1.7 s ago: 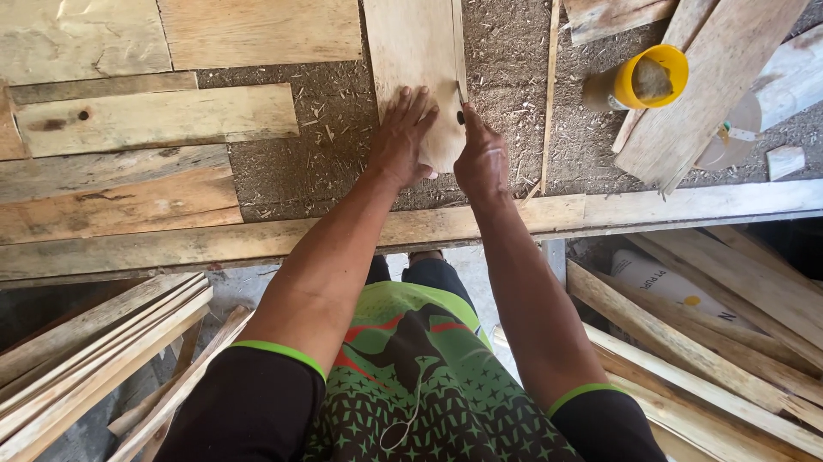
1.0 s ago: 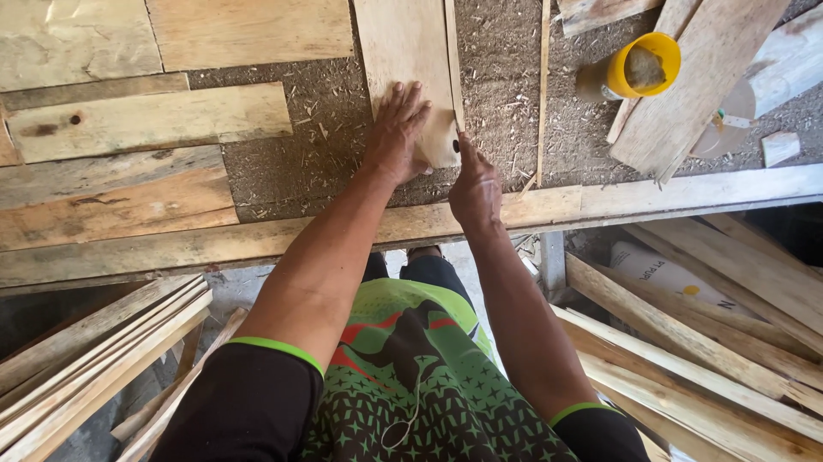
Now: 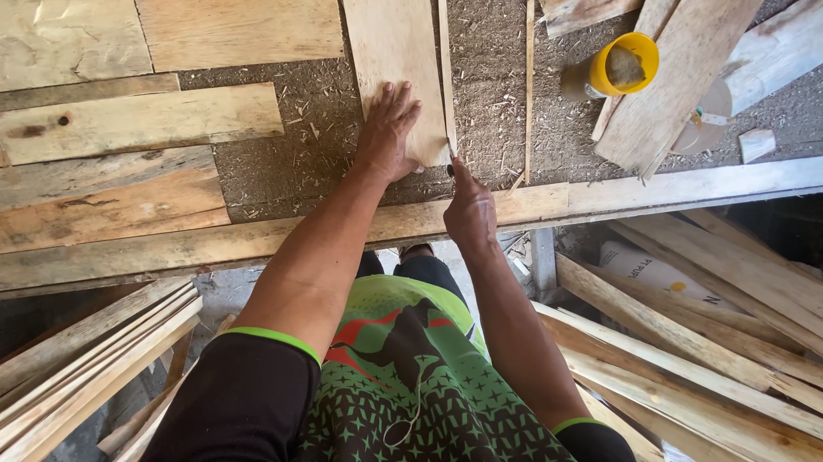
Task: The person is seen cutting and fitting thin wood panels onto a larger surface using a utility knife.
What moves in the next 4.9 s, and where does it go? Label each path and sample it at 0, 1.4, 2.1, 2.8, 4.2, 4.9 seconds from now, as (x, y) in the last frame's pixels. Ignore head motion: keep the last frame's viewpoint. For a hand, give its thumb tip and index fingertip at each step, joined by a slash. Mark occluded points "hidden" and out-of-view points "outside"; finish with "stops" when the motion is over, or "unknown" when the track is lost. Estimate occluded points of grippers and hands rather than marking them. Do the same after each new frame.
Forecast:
pale rectangular wood panel: (395, 67) (395, 67) (385, 54) (321, 146) (328, 152) (321, 152)
red and black utility knife: (453, 159) (522, 91) (471, 115) (406, 136) (418, 132) (422, 131)
thin pale wood strip: (446, 71) (498, 36) (492, 60) stops
left hand: (420, 167)/(419, 100) (348, 132)/(344, 113) (370, 125)/(365, 127) (363, 183)/(361, 186) (236, 206)/(233, 202) (230, 213)/(213, 197)
right hand: (463, 189)/(455, 159) (487, 120)/(498, 105) (436, 147)/(451, 125) (391, 160)/(396, 162) stops

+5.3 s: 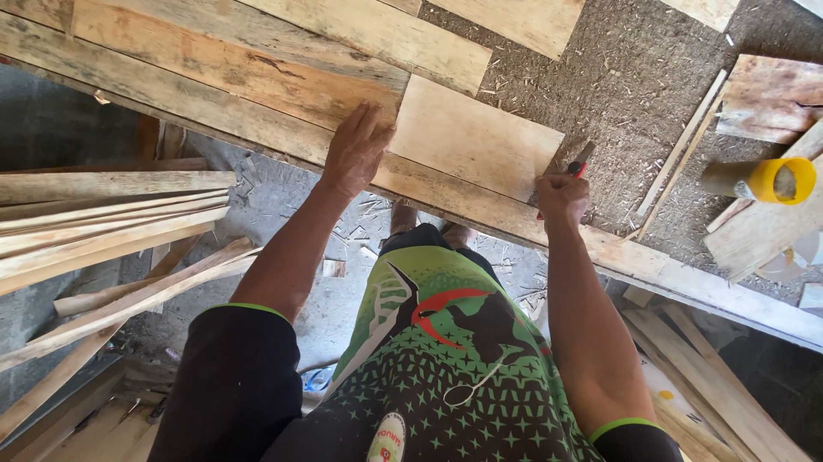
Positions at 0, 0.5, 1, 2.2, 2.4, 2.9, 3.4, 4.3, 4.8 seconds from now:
red and black utility knife: (577, 166) (581, 166) (584, 169) (586, 173) (587, 172) (596, 171) (512, 93) (512, 96) (585, 189)
left hand: (383, 146)/(394, 128) (383, 141)/(393, 127) (391, 128)/(407, 97) (398, 147)/(412, 105) (396, 147)/(411, 106) (395, 145)/(407, 106) (389, 146)/(408, 106) (387, 146)/(407, 110) (397, 146)/(415, 107)
right hand: (541, 180)/(542, 182) (541, 180)/(542, 181) (544, 177)/(546, 186) (542, 183)/(547, 190) (541, 181)/(547, 189) (562, 177)/(566, 174) (500, 122)/(493, 103) (501, 129)/(491, 106) (560, 214)/(559, 197)

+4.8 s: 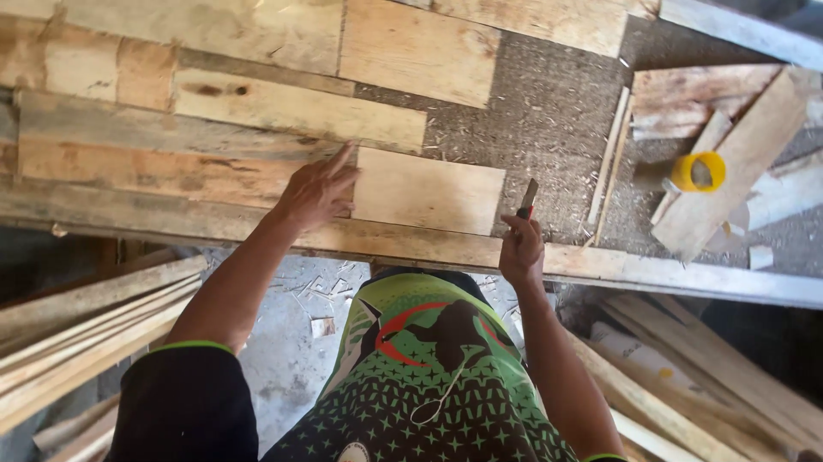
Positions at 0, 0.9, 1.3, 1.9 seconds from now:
red and black utility knife: (526, 207) (760, 229) (753, 211) (756, 223)
left hand: (350, 211)/(358, 173) (495, 256)/(480, 226) (564, 265)/(553, 240) (626, 234)/(602, 223)
right hand: (512, 233)/(506, 219) (719, 231)/(735, 225) (703, 222)/(731, 214) (710, 230)/(732, 225)

